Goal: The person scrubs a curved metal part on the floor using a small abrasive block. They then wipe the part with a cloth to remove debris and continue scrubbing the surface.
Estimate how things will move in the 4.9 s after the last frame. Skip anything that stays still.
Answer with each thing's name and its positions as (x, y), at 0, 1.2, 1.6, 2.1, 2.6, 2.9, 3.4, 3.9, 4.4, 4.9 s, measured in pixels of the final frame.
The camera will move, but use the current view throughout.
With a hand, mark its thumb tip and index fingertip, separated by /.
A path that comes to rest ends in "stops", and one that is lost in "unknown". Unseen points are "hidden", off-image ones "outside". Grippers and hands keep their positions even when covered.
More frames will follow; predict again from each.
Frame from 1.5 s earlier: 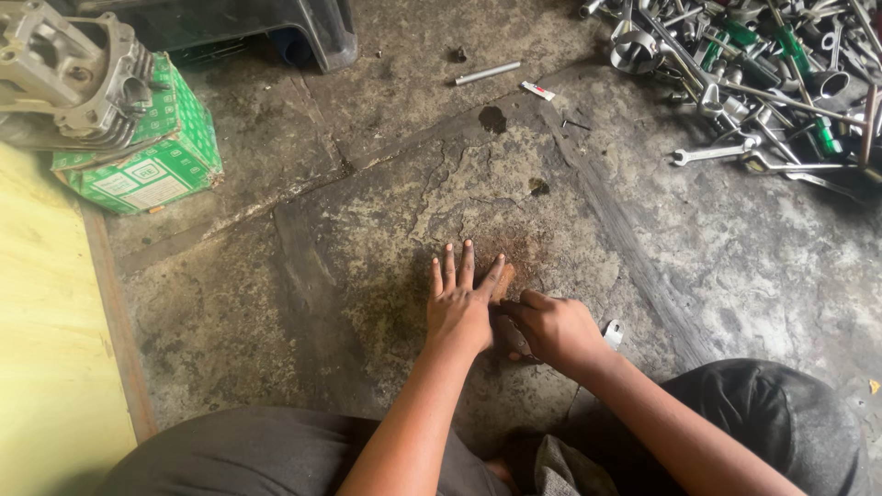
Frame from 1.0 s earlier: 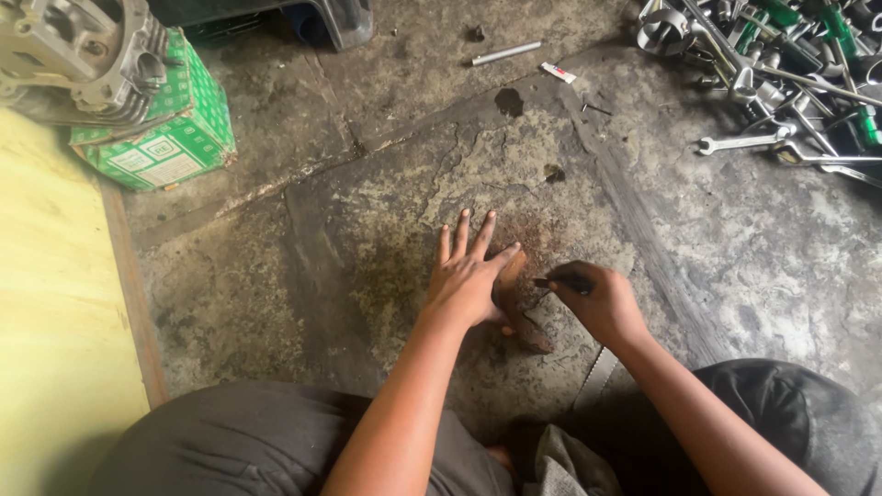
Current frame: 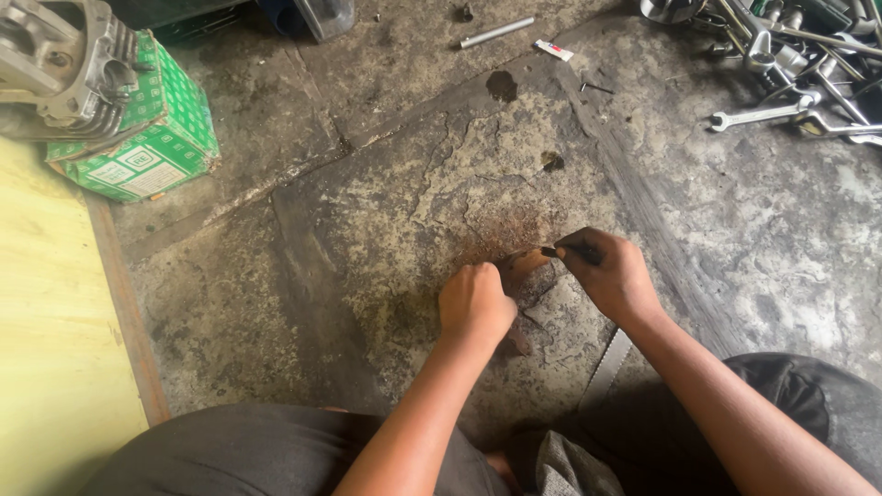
rusty curved metal brake shoe: (507, 281) (520, 273) (516, 271) (521, 273) (519, 273) (519, 273) (519, 273) (526, 260) (533, 274) (533, 268)
small dark abrasive block: (573, 252) (542, 283) (548, 275) (553, 277) (566, 259) (579, 253) (548, 284) (558, 255) (574, 262) (542, 294)
left hand: (492, 300)/(492, 297) (511, 284)/(497, 285) (508, 285)/(496, 284) (512, 290)/(503, 294) (510, 291)/(500, 301) (510, 288)/(498, 295) (503, 294)/(501, 293) (517, 306)/(507, 288) (516, 311)/(522, 262) (508, 309)/(542, 246)
right hand: (562, 256)/(562, 246) (535, 292)/(533, 270) (533, 280)/(537, 272) (537, 286)/(547, 274) (550, 264)/(560, 251) (560, 257)/(574, 258) (537, 289)/(544, 275) (543, 259)/(547, 243) (559, 265)/(569, 255) (535, 300)/(542, 281)

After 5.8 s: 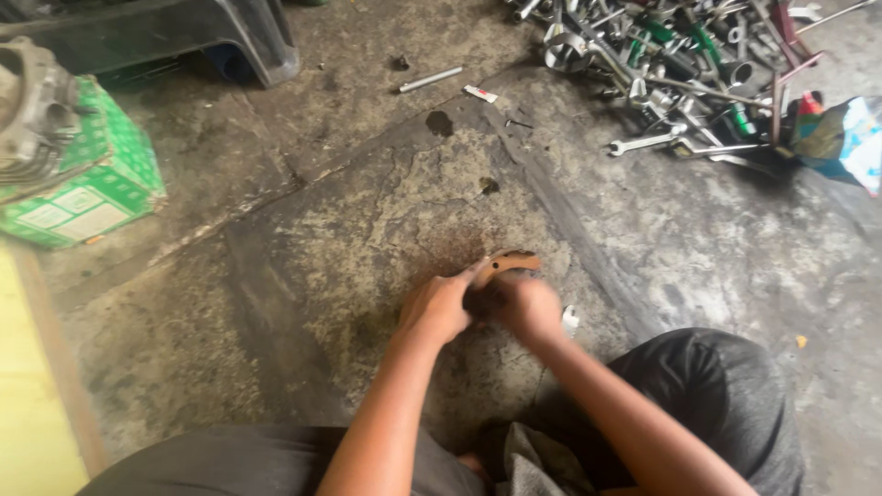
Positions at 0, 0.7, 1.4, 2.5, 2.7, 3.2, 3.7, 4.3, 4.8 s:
small dark abrasive block: (493, 295) (530, 267) (492, 306) (527, 269) (527, 271) (485, 302) (514, 275) (506, 278) (504, 278)
right hand: (489, 305)/(496, 291) (517, 270)/(524, 268) (485, 306)/(495, 291) (516, 271)/(528, 260) (521, 273)/(523, 257) (482, 310)/(486, 296) (510, 269)/(511, 272) (498, 284)/(494, 269) (500, 276)/(499, 267)

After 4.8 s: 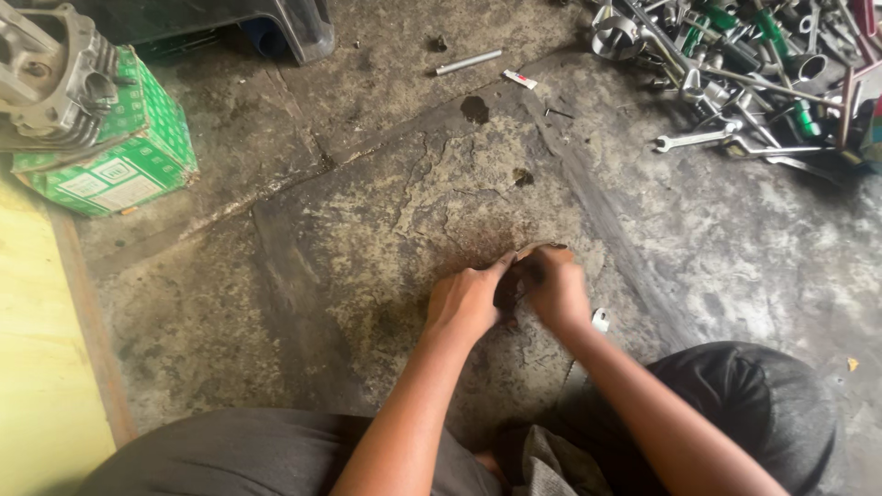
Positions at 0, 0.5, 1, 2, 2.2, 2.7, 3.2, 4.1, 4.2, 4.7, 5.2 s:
small dark abrasive block: (532, 273) (544, 259) (576, 262) (560, 260) (532, 288) (550, 264) (540, 299) (545, 272) (553, 260) (541, 273) (526, 297)
left hand: (490, 313)/(509, 254) (492, 313)/(510, 252) (492, 313)/(506, 257) (490, 307)/(505, 260) (490, 308)/(506, 260) (489, 303)/(514, 264) (489, 287)/(513, 255) (477, 283)/(509, 256) (478, 282)/(512, 257) (495, 295)/(516, 259) (478, 281)/(512, 259)
right hand: (528, 270)/(527, 261) (541, 258)/(534, 253) (561, 268)/(552, 262) (545, 267)/(553, 261) (521, 301)/(521, 292) (536, 271)/(537, 257) (528, 309)/(540, 303) (529, 277)/(534, 276) (537, 264)/(551, 262) (524, 275)/(535, 270) (512, 303)/(528, 302)

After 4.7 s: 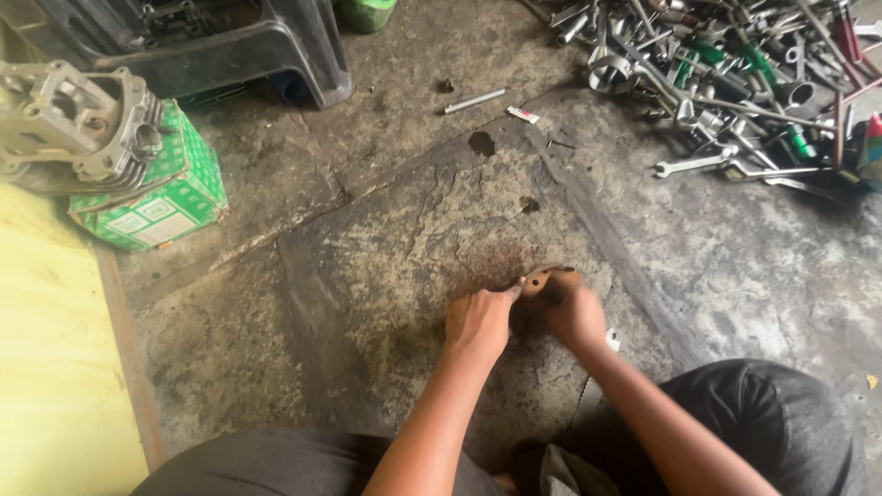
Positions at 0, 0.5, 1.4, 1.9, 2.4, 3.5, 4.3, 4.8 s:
small dark abrasive block: (549, 295) (535, 319) (541, 311) (541, 302) (563, 286) (552, 312) (546, 293) (540, 302)
left hand: (504, 317)/(523, 281) (487, 304)/(520, 281) (503, 330)/(520, 280) (496, 323)/(519, 281) (486, 306)/(519, 286) (487, 321)/(517, 293) (495, 324)/(519, 283) (493, 324)/(517, 281)
right hand: (532, 297)/(542, 292) (521, 325)/(537, 323) (529, 318)/(540, 311) (530, 305)/(538, 281) (544, 295)/(557, 292) (536, 321)/(541, 311) (533, 296)/(543, 288) (524, 307)/(532, 297)

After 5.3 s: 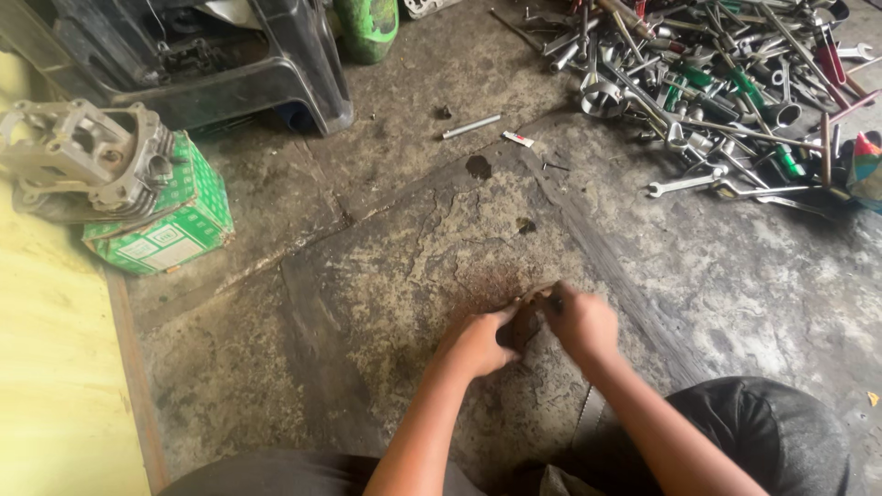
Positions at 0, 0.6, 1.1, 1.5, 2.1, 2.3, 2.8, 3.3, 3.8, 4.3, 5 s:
small dark abrasive block: (555, 299) (560, 300) (524, 336) (558, 308) (545, 325) (542, 326) (562, 308) (516, 343) (559, 297) (543, 319) (569, 289)
left hand: (505, 358)/(518, 301) (505, 348)/(512, 312) (496, 345)/(514, 307) (497, 348)/(512, 305) (493, 347)/(512, 306) (500, 347)/(515, 306) (502, 349)/(513, 309) (486, 344)/(516, 303) (500, 350)/(510, 310) (495, 344)/(515, 299) (508, 347)/(512, 306)
right hand: (543, 302)/(552, 300) (550, 298)/(559, 295) (514, 334)/(526, 327) (546, 306)/(554, 297) (535, 316)/(537, 312) (537, 317)/(540, 314) (545, 303)/(553, 292) (508, 342)/(518, 334) (550, 293)/(564, 297) (539, 319)/(543, 306) (559, 291)/(570, 290)

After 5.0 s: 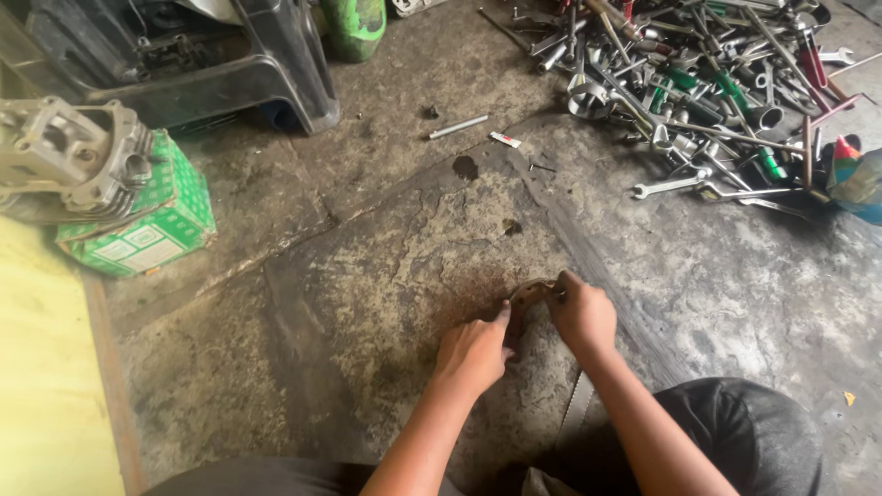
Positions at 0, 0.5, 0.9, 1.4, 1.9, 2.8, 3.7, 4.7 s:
rusty curved metal brake shoe: (515, 310) (514, 313) (520, 307) (491, 320) (495, 326) (504, 341) (503, 349) (505, 350)
small dark abrasive block: (558, 292) (538, 305) (603, 272) (594, 270) (543, 300) (526, 311) (534, 308) (520, 308)
left hand: (496, 350)/(500, 309) (485, 358)/(505, 289) (503, 357)/(510, 311) (511, 357)/(514, 350) (501, 348)/(482, 282) (473, 343)/(490, 295) (488, 357)/(493, 297) (482, 349)/(492, 297)
right hand: (547, 294)/(559, 293) (528, 304)/(540, 298) (581, 266)/(593, 278) (572, 267)/(586, 278) (525, 305)/(527, 296) (514, 313)/(525, 311) (521, 314)/(530, 312) (510, 316)/(518, 312)

